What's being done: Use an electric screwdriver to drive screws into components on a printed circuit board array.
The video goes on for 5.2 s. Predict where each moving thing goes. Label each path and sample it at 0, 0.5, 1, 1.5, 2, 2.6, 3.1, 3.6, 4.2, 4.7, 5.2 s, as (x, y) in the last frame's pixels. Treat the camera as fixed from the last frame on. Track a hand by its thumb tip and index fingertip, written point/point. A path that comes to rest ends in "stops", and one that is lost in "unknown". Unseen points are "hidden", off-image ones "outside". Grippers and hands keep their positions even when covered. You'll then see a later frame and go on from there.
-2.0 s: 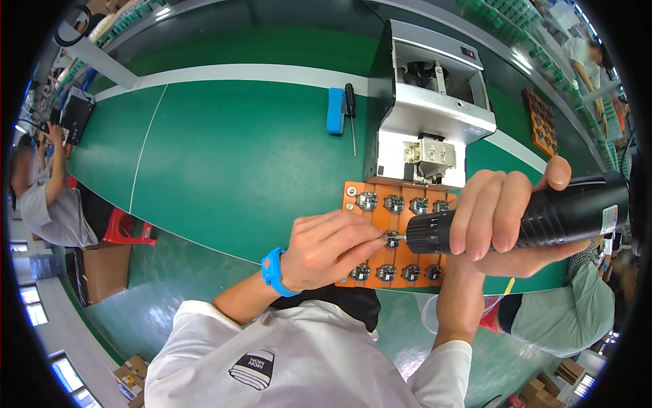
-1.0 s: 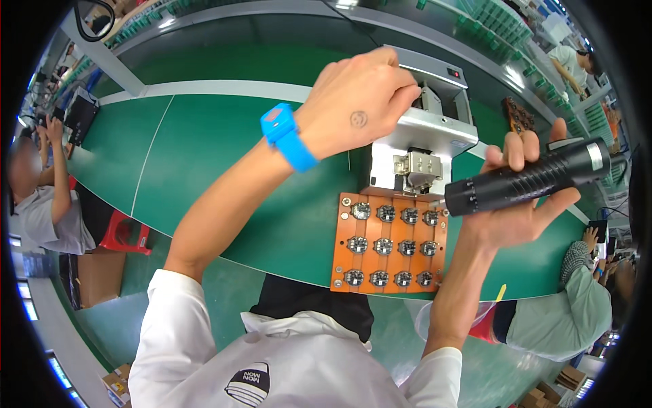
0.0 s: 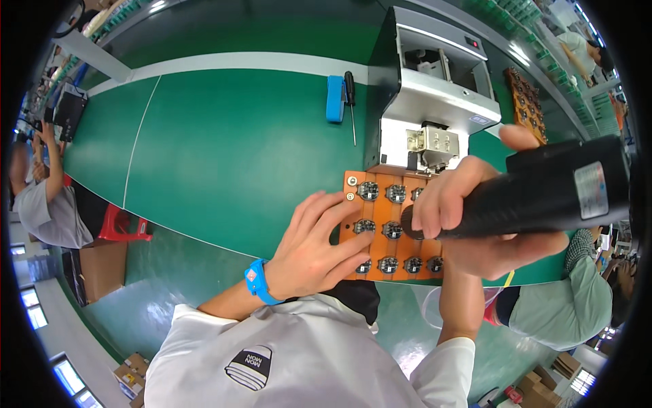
black electric screwdriver: (514, 200) (486, 210) (480, 237) (544, 183) (507, 202) (473, 212) (481, 184) (471, 193) (436, 161) (445, 248) (448, 256)
right hand: (577, 244)/(499, 100) (531, 261)/(436, 129) (516, 284)/(422, 127) (591, 274)/(570, 95) (560, 255)/(465, 119) (510, 267)/(388, 161) (542, 215)/(403, 134) (503, 231)/(378, 144) (486, 212)/(371, 122) (458, 293)/(402, 205) (456, 299)/(411, 215)

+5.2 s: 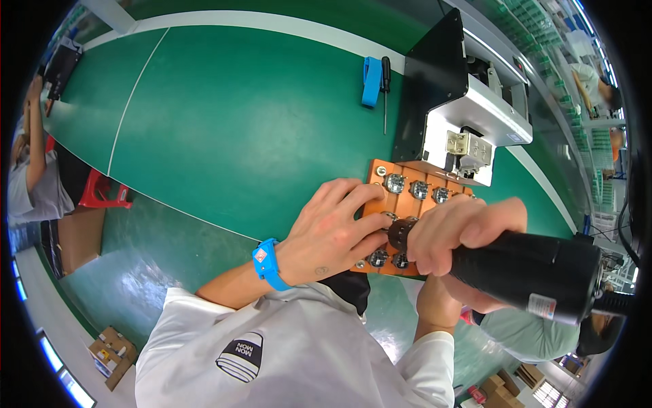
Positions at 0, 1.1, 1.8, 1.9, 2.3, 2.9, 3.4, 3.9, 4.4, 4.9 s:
black electric screwdriver: (504, 265) (489, 277) (502, 248) (503, 229) (497, 185) (509, 212) (507, 241) (511, 243) (512, 249) (509, 248)
right hand: (507, 303)/(472, 222) (455, 306)/(451, 236) (547, 294)/(489, 199) (561, 265)/(494, 172) (552, 202)/(498, 130) (568, 242)/(522, 149) (554, 288)/(512, 183) (560, 297)/(524, 198) (558, 301)/(525, 207) (551, 300)/(523, 210)

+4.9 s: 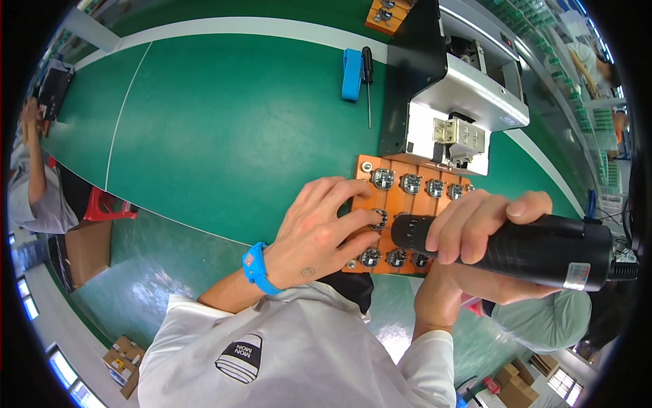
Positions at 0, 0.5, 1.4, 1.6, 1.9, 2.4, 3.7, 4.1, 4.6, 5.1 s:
black electric screwdriver: (507, 246) (504, 248) (478, 294) (478, 298) (461, 311) (464, 303) (562, 178) (567, 192) (571, 190) (560, 187)
left hand: (367, 239)/(373, 219) (364, 238)/(372, 219) (373, 235)/(373, 220) (374, 235)/(375, 219) (375, 239)/(376, 222) (374, 237)/(374, 220) (361, 182)/(392, 175) (382, 220)/(394, 186) (386, 231)/(399, 183) (389, 235)/(403, 182)
right hand: (556, 303)/(522, 203) (549, 307)/(502, 211) (446, 316)/(452, 260) (455, 283)/(439, 278) (434, 314)/(440, 295) (423, 292)/(419, 282) (610, 254)/(606, 118) (608, 277)/(615, 131) (605, 276)/(592, 112) (599, 243)/(559, 106)

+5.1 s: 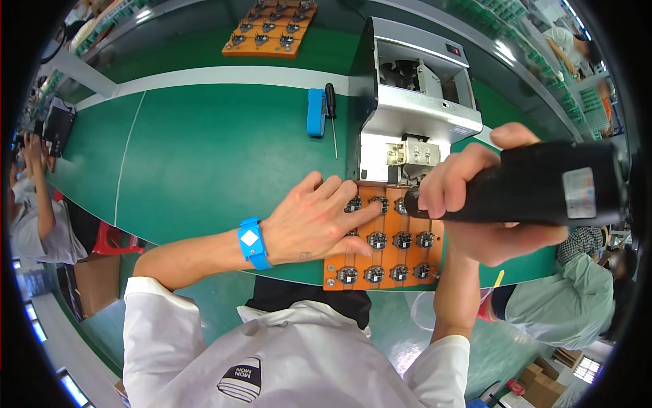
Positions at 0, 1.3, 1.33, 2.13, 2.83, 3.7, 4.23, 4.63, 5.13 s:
black electric screwdriver: (514, 190) (484, 186) (492, 185) (535, 191) (536, 188) (481, 209) (503, 205) (537, 189) (534, 203)
left hand: (367, 255)/(377, 206) (367, 252)/(375, 206) (367, 252)/(376, 206) (364, 246)/(374, 205) (364, 244)/(375, 205) (361, 236)/(370, 206) (361, 234)/(372, 206) (359, 233)/(373, 205) (361, 247)/(366, 229)
right hand: (572, 236)/(503, 110) (535, 225)/(446, 117) (550, 234)/(468, 115) (585, 267)/(519, 99) (577, 260)/(518, 109) (518, 246)/(437, 151) (554, 258)/(485, 122) (586, 271)/(547, 98) (581, 260)/(510, 93)

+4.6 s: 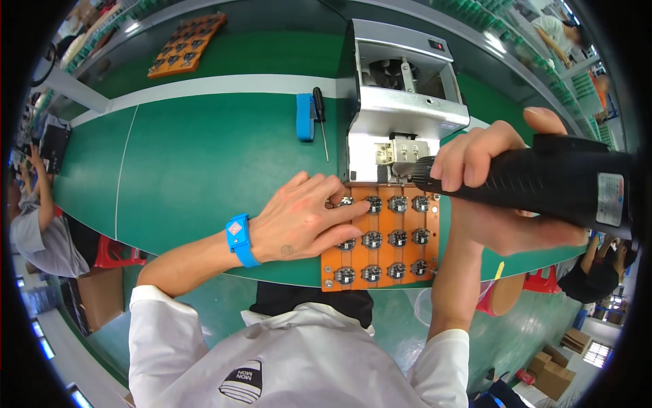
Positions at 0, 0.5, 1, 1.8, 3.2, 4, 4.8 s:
black electric screwdriver: (528, 180) (524, 195) (506, 221) (475, 242) (493, 262) (462, 283) (521, 173)
left hand: (352, 234)/(364, 206) (354, 248)/(357, 231) (353, 264)/(359, 242) (359, 276)/(366, 241) (353, 272)/(363, 242) stops
right hand: (585, 262)/(532, 84) (578, 252)/(493, 82) (561, 282)/(478, 130) (511, 281)/(444, 166) (541, 332)/(487, 201) (493, 316)/(436, 201) (581, 247)/(521, 82)

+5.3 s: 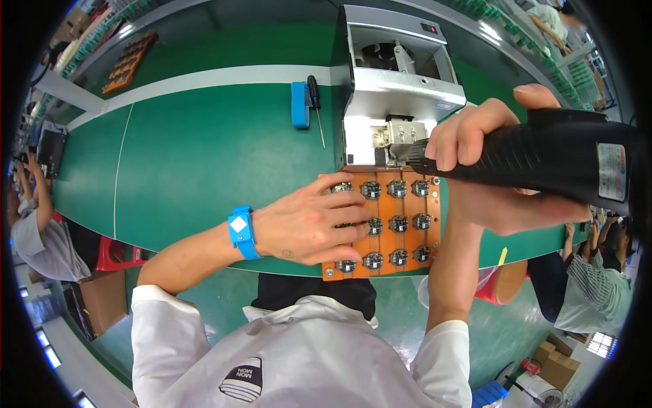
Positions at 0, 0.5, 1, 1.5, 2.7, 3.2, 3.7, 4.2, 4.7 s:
black electric screwdriver: (530, 156) (527, 182) (510, 169) (502, 165) (533, 157) (508, 179) (494, 193) (496, 185) (528, 195)
left hand: (355, 259)/(365, 228) (356, 260)/(363, 229) (378, 268)/(385, 214) (379, 267)/(382, 217) (386, 262)/(390, 217) (380, 261)/(384, 221) stops
right hand: (588, 233)/(514, 64) (590, 238)/(508, 98) (555, 212)/(492, 121) (538, 211)/(472, 125) (585, 212)/(490, 93) (553, 225)/(479, 131) (536, 231)/(458, 142) (539, 219)/(459, 125) (571, 264)/(557, 120)

